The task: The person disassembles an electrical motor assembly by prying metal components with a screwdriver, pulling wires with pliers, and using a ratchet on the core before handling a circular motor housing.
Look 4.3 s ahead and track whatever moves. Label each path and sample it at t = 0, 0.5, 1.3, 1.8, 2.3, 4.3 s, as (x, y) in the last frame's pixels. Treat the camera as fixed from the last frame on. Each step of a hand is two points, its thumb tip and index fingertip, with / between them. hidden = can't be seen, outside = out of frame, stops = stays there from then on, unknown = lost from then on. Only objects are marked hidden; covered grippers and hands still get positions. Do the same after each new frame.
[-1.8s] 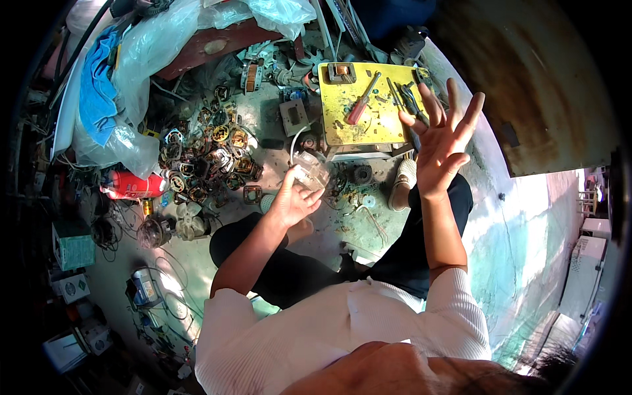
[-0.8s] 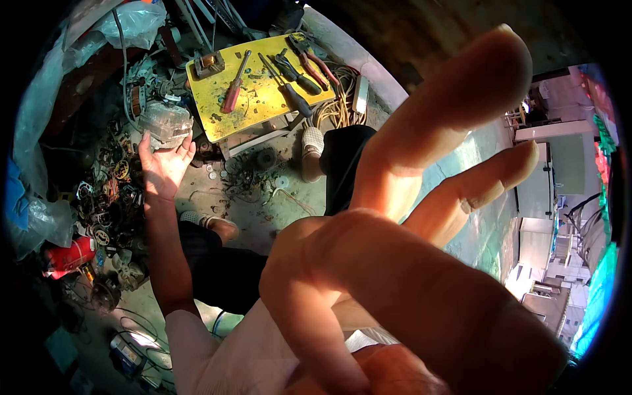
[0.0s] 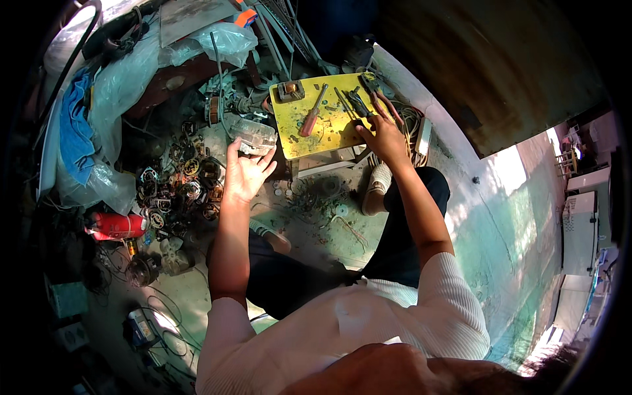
gray metal electric motor with cable: (254, 137) (249, 156) (247, 169) (241, 179) (241, 179) (259, 142)
black-handled screwdriver: (351, 113) (304, 170) (282, 187) (271, 189) (261, 181) (370, 104)
red-handled screwdriver: (314, 112) (314, 112) (314, 112) (314, 112) (314, 112) (330, 137)
left hand: (237, 138)/(261, 137) (223, 151)/(251, 144) (228, 159)/(247, 155) (223, 165)/(241, 166) (218, 167)/(239, 166) (239, 134)/(262, 133)
right hand: (360, 127)/(372, 124) (327, 185)/(320, 167) (297, 198)/(290, 182) (286, 199)/(281, 185) (274, 194)/(273, 179) (340, 151)/(342, 149)

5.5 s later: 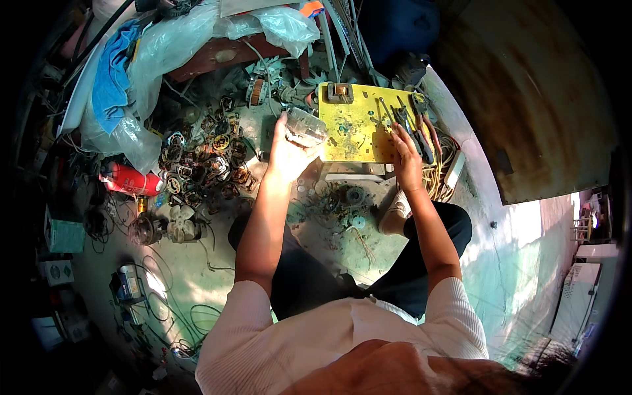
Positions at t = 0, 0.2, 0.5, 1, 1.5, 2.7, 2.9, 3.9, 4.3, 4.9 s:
gray metal electric motor with cable: (305, 127) (316, 123) (329, 120) (345, 124) (343, 130) (335, 131) (333, 127) (335, 138) (335, 137) (342, 134)
red-handled screwdriver: (392, 123) (379, 110) (384, 112) stops
chrome ratchet wrench with black grip: (406, 125) (406, 125) (406, 125) (406, 125) (406, 125) (406, 125) (406, 125) (369, 123) (369, 141) (364, 159)
left hand: (283, 116)/(309, 117) (293, 116)/(316, 115) (317, 116)/(315, 113) (354, 138)/(321, 113) (343, 144)/(329, 118) (340, 148)/(324, 122) (329, 142)/(321, 113) (329, 148)/(329, 119) (324, 150)/(328, 116) (345, 151)/(335, 114)
right hand: (397, 147)/(393, 133) (384, 140)/(380, 126) (349, 143)/(364, 110) (352, 139)/(366, 117) (359, 143)/(356, 119) (409, 137)/(419, 117) (417, 132)/(422, 117) (383, 136)/(383, 127) (377, 155)/(385, 150) (353, 176)/(363, 170)

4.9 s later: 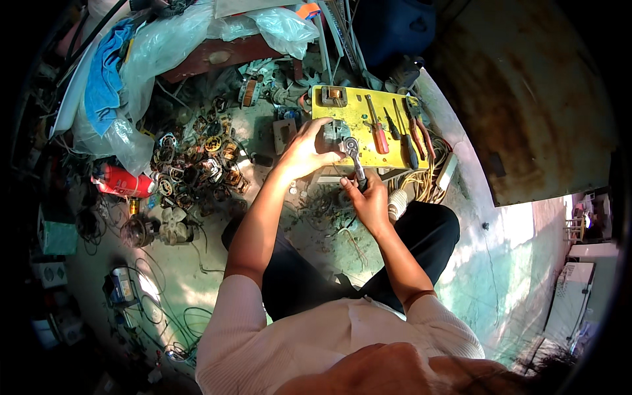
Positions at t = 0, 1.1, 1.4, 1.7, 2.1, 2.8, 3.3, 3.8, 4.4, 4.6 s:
chrome ratchet wrench with black grip: (357, 163) (364, 128) (363, 119) (364, 110) (355, 118) (357, 125) (347, 127) (352, 127) stops
right hand: (346, 180)/(355, 174) (361, 128)/(363, 138) (358, 119)/(361, 123) (360, 107)/(361, 110) (367, 122)/(369, 126) (368, 136)/(364, 134) (367, 133)/(362, 132) (359, 139)/(355, 128) (351, 150)/(352, 126) (358, 141)/(353, 124)

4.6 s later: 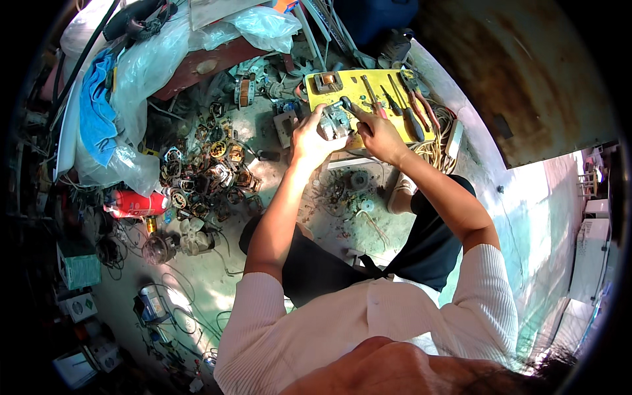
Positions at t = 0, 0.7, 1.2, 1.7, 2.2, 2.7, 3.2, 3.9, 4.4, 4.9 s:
chrome ratchet wrench with black grip: (354, 110) (354, 114) (359, 106) (356, 116) (380, 135) (372, 135) (372, 129) (370, 136) (368, 143) (370, 125)
left hand: (348, 139)/(329, 106) (348, 141)/(328, 106) (349, 143)/(327, 104) (348, 143)/(330, 103) (349, 146)/(328, 101) (347, 144)/(328, 104) (349, 141)/(331, 104) (347, 139)/(332, 105) (346, 141)/(335, 103) (340, 132)/(306, 86)
right hand: (363, 125)/(356, 108) (358, 139)/(358, 113) (362, 105)/(370, 118) (357, 143)/(361, 115) (387, 153)/(381, 138) (378, 145)/(369, 136) (371, 133)/(372, 137) (376, 147)/(372, 145) (372, 159)/(372, 139) (374, 131)/(365, 125)

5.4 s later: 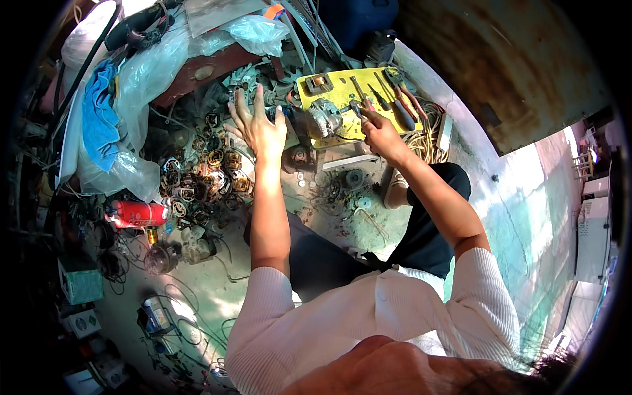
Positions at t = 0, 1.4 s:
left hand: (269, 104)/(256, 89) (340, 129)/(312, 97)

